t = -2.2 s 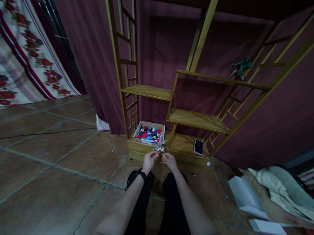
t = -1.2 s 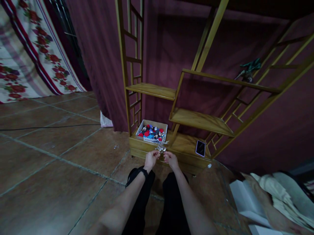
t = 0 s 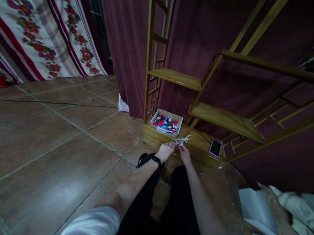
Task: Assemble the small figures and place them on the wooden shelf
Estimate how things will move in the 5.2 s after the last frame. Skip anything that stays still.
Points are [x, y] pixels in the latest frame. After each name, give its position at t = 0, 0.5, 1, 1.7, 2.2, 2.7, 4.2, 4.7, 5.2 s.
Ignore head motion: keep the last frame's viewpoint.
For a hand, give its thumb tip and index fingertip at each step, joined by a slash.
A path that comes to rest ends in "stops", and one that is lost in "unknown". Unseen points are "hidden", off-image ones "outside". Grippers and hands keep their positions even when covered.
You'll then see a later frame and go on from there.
small silver-white figure: [180, 142] [181, 143] [181, 144] [181, 144] [178, 139] [176, 140] [173, 140] [174, 141] [176, 140]

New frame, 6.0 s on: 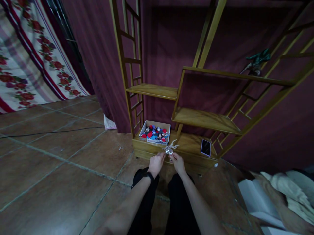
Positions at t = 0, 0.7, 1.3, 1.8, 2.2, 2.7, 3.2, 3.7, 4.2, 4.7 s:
small silver-white figure: [169, 150] [170, 154] [171, 156] [170, 157] [170, 156] [166, 149] [165, 150] [164, 151] [166, 155] [165, 149]
left hand: [165, 157]/[165, 154] [163, 161]/[165, 159] [162, 161]/[164, 158] [161, 161]/[164, 158] [161, 162]/[164, 159] [161, 156]/[162, 155] [162, 155]/[163, 156] [167, 158]/[166, 159] [168, 160]/[166, 160] [166, 158]/[164, 158]

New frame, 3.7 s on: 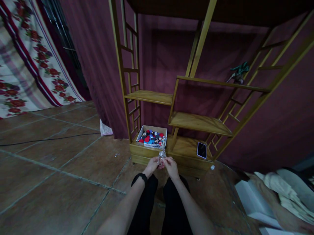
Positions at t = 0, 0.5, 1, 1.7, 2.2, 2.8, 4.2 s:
left hand: [165, 160]/[163, 162] [166, 163]/[164, 163] [164, 161]/[162, 161] [164, 164]/[164, 163] [162, 160]/[160, 156] [161, 159]/[162, 160] [161, 160]/[160, 161]
right hand: [164, 160]/[162, 161] [167, 162]/[165, 159] [170, 159]/[169, 156] [169, 159]/[166, 159] stops

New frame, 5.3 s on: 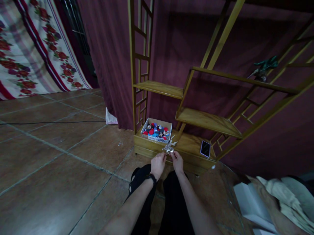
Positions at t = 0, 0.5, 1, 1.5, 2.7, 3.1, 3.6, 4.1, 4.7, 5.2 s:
left hand: [166, 157]/[166, 157] [166, 155]/[164, 154] [164, 158]/[165, 156] [163, 160]/[164, 159] [167, 155]/[166, 155] [165, 154]/[163, 154] [166, 155]/[164, 155] [165, 155]/[164, 156] [163, 151]/[163, 154] [166, 152]/[164, 155]
right hand: [172, 154]/[170, 153] [171, 154]/[169, 153] [172, 153]/[171, 152] [172, 154]/[171, 153] [172, 154]/[170, 154] [170, 154]/[169, 152] [171, 155]/[169, 154] [171, 155]/[169, 155] [167, 159]/[165, 158] [168, 155]/[166, 154]

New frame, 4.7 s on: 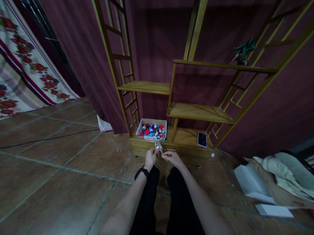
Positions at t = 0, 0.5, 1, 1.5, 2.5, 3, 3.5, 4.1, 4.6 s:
small silver-white figure: [158, 147] [161, 149] [162, 147] [162, 146] [163, 147] [166, 145] stops
left hand: [159, 150]/[159, 153] [162, 150]/[161, 153] [164, 152]/[163, 155] [163, 152]/[162, 156] [163, 152]/[162, 152] [164, 153]/[164, 154] [163, 155]/[162, 155] stops
right hand: [163, 156]/[162, 156] [164, 152]/[163, 151] [165, 152]/[163, 151] [165, 155]/[163, 153] [167, 151]/[166, 151] [171, 149]/[169, 150] stops

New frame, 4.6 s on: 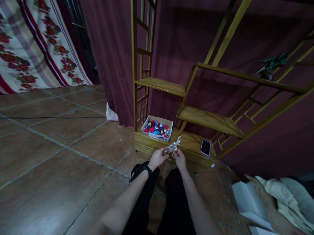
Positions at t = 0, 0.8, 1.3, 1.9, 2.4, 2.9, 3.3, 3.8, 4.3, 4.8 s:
small silver-white figure: [173, 147] [169, 147] [171, 146] [170, 147] [169, 148] [172, 152] [173, 154] [173, 155] [172, 150] [167, 146]
left hand: [168, 157]/[168, 152] [169, 156]/[167, 154] [167, 150]/[167, 152] [166, 151]/[166, 151] [164, 151]/[164, 152] [167, 156]/[165, 155] [164, 157]/[166, 153] [163, 156]/[165, 153] [165, 153]/[165, 149] [164, 152]/[165, 151]

